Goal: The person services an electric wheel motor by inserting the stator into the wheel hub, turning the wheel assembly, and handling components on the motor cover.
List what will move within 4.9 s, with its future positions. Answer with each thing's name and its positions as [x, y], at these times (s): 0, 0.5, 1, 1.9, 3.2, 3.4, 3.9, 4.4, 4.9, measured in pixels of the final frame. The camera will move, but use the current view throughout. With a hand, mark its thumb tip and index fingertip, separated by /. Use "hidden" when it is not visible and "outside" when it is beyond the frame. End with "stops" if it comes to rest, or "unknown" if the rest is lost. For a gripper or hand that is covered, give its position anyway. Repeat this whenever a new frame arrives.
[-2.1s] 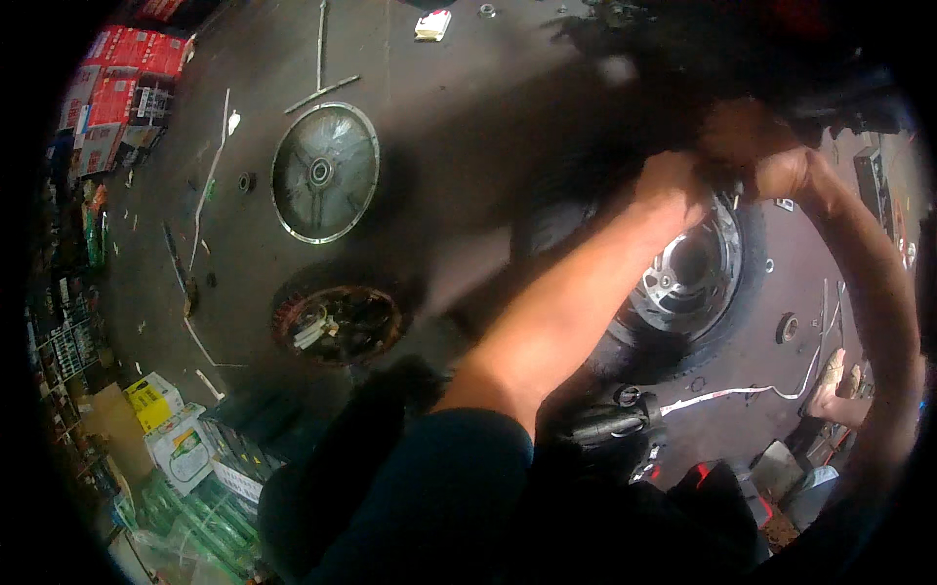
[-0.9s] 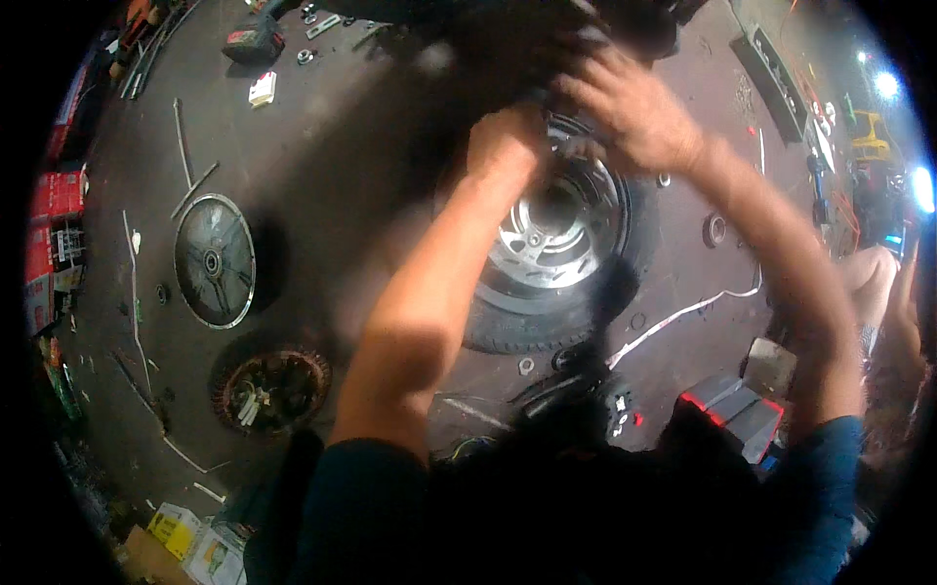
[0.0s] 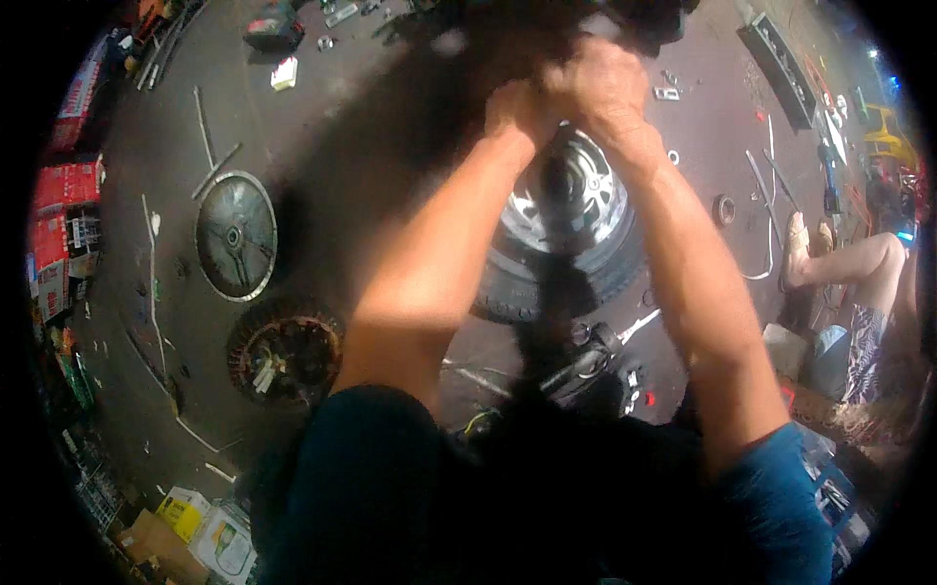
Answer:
scooter wheel with black tire and brake disc: [553, 197] [543, 195] [524, 198] [519, 205] [637, 206] [634, 210] [630, 218] [634, 211] [633, 205]
copper-wound motor stator with axle: [287, 355] [287, 355] [287, 355] [287, 338] [342, 366] [355, 366] [374, 349] [352, 362] [358, 369]
left hand: [573, 87]/[543, 89] [352, 86]/[341, 81] [256, 394]/[252, 391] [316, 339]/[322, 330] [317, 390]/[324, 377] [317, 387]/[324, 374] [325, 384]/[331, 370] [327, 399]/[333, 386] [330, 404]/[335, 390]
right hand: [559, 53]/[582, 51] [642, 221]/[642, 178] [560, 220]/[565, 157] [555, 183]/[568, 133] [772, 198]/[743, 188] [769, 197]/[739, 188] [769, 192]/[733, 191] [549, 184]/[581, 159] [552, 226]/[555, 198]

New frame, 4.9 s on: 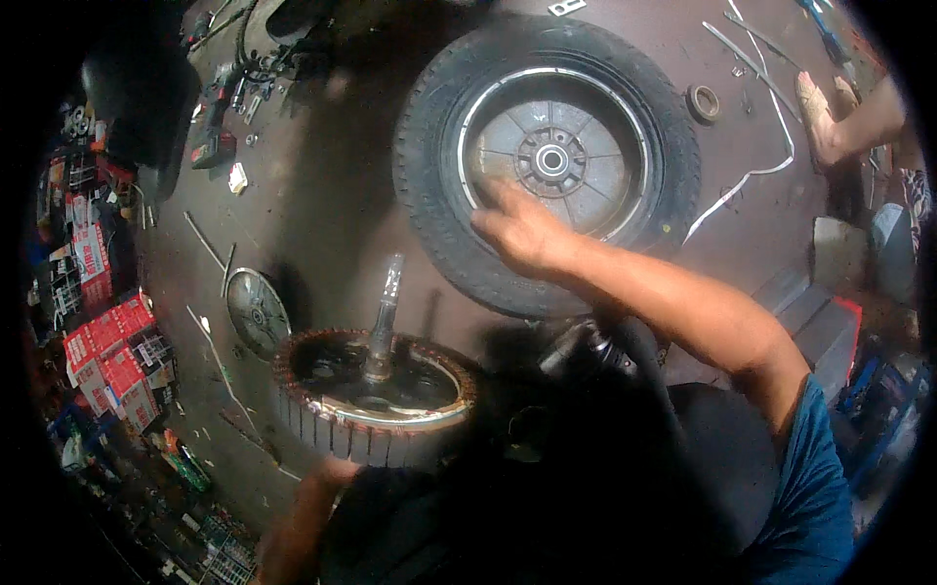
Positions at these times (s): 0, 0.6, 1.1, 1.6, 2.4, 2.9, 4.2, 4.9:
scooter wheel with black tire and brake disc: [549, 164] [552, 159] [548, 166] [545, 173] [533, 182] [533, 182] [469, 200] [476, 197]
copper-wound motor stator with axle: [376, 392] [374, 394] [372, 407] [387, 420] [395, 379] [382, 346] [460, 288] [486, 249]
left hand: [353, 426]/[358, 414] [356, 427]/[361, 414] [366, 433]/[369, 421] [373, 438]/[378, 427] [394, 422]/[397, 407] [400, 399]/[402, 388] [424, 378]/[440, 358] [438, 347]/[450, 309]
right hand: [479, 220]/[485, 187] [468, 196]/[475, 174] [462, 196]/[485, 178] [452, 196]/[466, 191] [413, 370]/[381, 299] [492, 285]/[480, 222] [447, 175]/outside [494, 202]/outside

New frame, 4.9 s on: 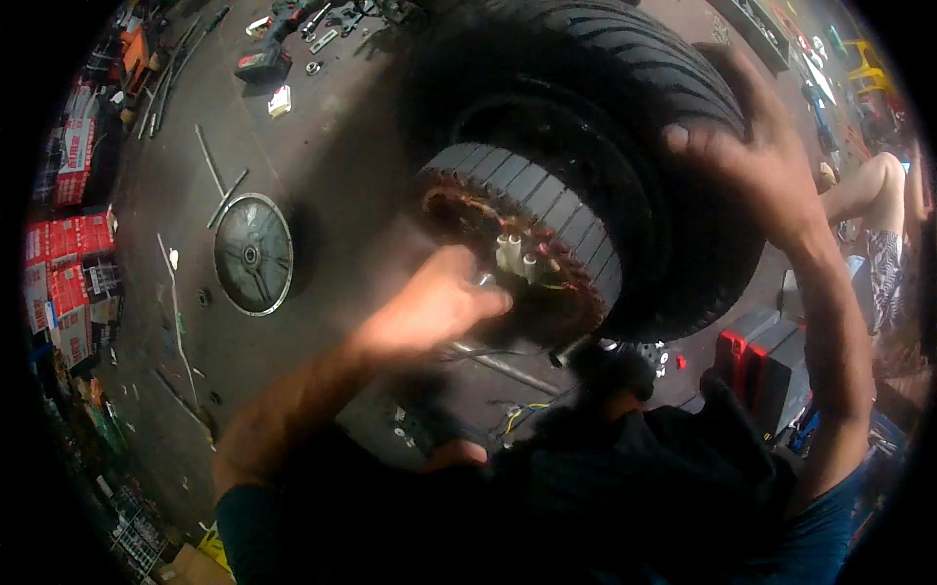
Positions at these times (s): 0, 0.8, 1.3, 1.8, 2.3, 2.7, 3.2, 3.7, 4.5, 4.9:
scooter wheel with black tire and brake disc: [589, 164] [586, 157] [588, 154] [587, 161] [594, 177] [592, 185] [598, 183] [573, 181] [466, 162] [367, 238]
copper-wound motor stator with axle: [520, 237] [530, 206] [539, 201] [539, 205] [562, 184] [565, 167] [594, 176] [507, 212] [431, 207] [273, 307]
left hand: [503, 297]/[513, 267] [506, 276]/[514, 259] [517, 265]/[527, 247] [515, 275]/[520, 259] [465, 221]/[494, 233] [485, 196]/[473, 190] [555, 154]/[532, 144] [489, 280]/[475, 266] [394, 322]/[404, 282] [389, 304]/[363, 277]
right hand: [683, 143]/[696, 53] [657, 123]/[666, 42] [672, 111]/[674, 40] [679, 129]/[693, 56] [673, 68]/[670, 48] [687, 72]/[681, 80] [690, 82]/[672, 93] [641, 163]/[657, 57] [414, 28]/outside [226, 183]/[204, 137]

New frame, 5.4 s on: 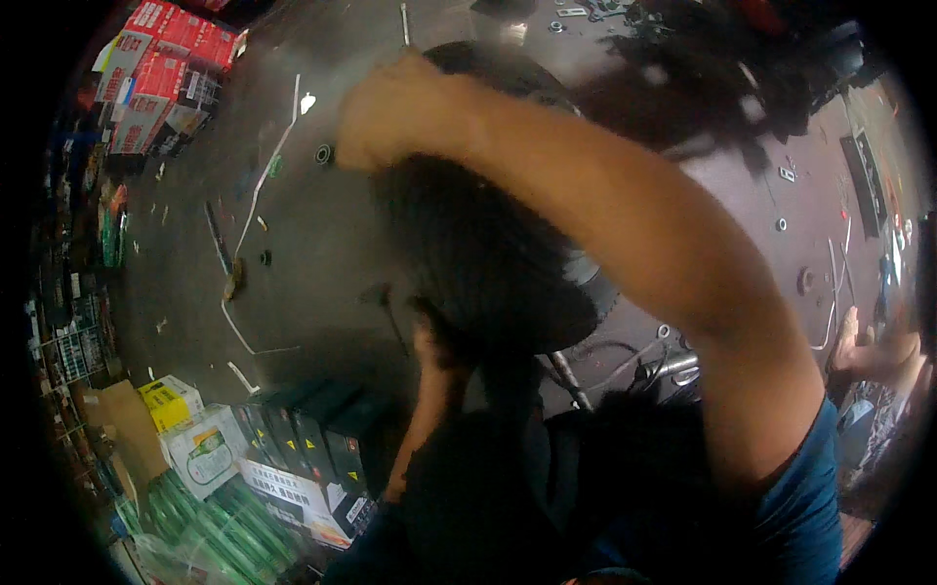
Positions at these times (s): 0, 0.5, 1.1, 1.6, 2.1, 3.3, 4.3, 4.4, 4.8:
scooter wheel with black tire and brake disc: [490, 205] [492, 211] [473, 227] [582, 217] [605, 223] [603, 234] [607, 227] stops
left hand: [404, 295]/[439, 264] [411, 336]/[424, 308] [376, 358]/[389, 324] [422, 311]/[450, 293] [448, 282]/[483, 255] [449, 299]/[477, 275] [475, 266]/[498, 257] [487, 260]/[506, 252] [530, 253]/[517, 228]
right hand: [357, 155]/[368, 144] [343, 221]/[352, 206] [545, 117]/[546, 129] [696, 137]/[707, 140] [719, 152]/[724, 163] [717, 156]/[719, 169] [708, 159]/[707, 169] [698, 160]/[696, 172] [730, 166]/[721, 169]

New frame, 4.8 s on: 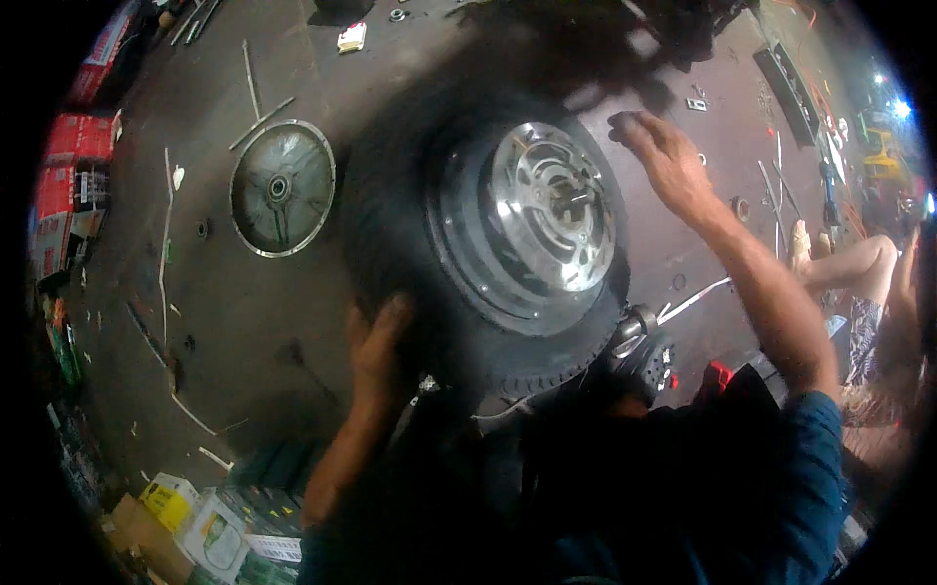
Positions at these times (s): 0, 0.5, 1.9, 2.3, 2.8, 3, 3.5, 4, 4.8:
scooter wheel with black tire and brake disc: [490, 234] [683, 192] [741, 172] [760, 186] [625, 223] [607, 227] [596, 228] [599, 213] [591, 214]
copper-wound motor stator with axle: hidden [614, 185] [676, 191] [678, 188] [595, 228] [606, 230] [591, 231] [594, 218] [637, 209]
left hand: [401, 299]/[389, 266] [719, 346]/[706, 211] [640, 223]/[633, 214] [643, 218]/[637, 208] [570, 259]/[555, 239] [592, 241]/[572, 231] [462, 175]/[436, 192] [467, 153]/[451, 165] [629, 182]/[580, 191]
right hand: [635, 124]/[626, 126] [800, 199]/[781, 137] [807, 200]/[833, 136] [807, 201]/[835, 139] [704, 207]/[705, 171] [700, 212]/[695, 184] [710, 199]/[704, 176] [703, 199]/[696, 184] [688, 197]/[673, 199]

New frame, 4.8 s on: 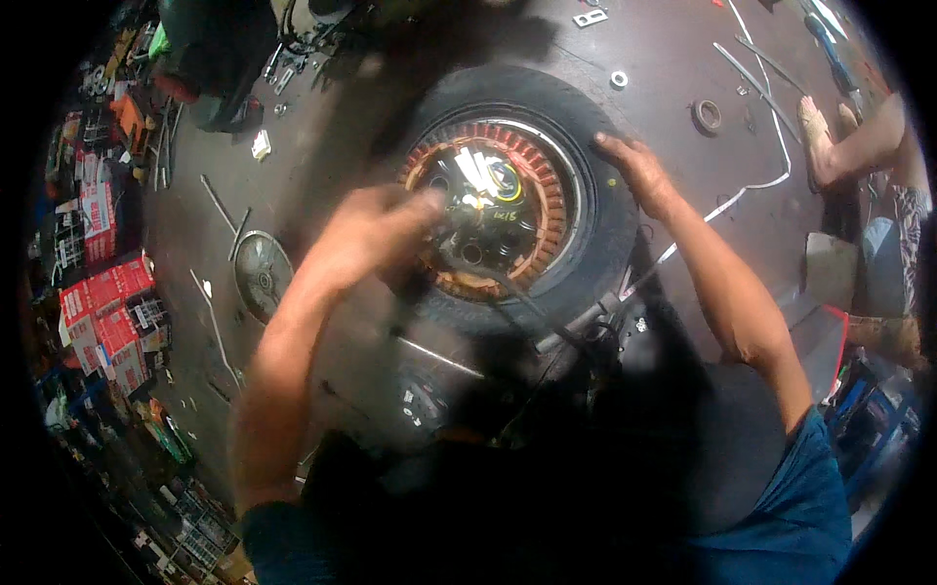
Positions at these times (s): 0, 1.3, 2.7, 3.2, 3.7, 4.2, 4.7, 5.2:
scooter wheel with black tire and brake disc: [505, 202] [498, 201] [507, 206] [512, 209] [512, 204] [425, 245] [402, 235] [390, 223]
copper-wound motor stator with axle: [480, 209] [468, 223] [477, 214] [469, 215] [391, 298] [374, 340] [362, 334] [412, 326]
left hand: [433, 200]/[417, 221] [447, 264]/[425, 257] [463, 223]/[454, 216] [434, 264]/[427, 251] [387, 356]/[376, 331] [364, 375]/[361, 351] [370, 350]/[369, 336] [397, 364]/[397, 359]
right hand: [604, 135]/[610, 137] [581, 162]/[597, 144] [579, 153]/[580, 147] [571, 149]/[579, 145] [561, 156]/[597, 112] [405, 214]/[471, 77] [372, 191]/[450, 58] [366, 183]/[451, 30]

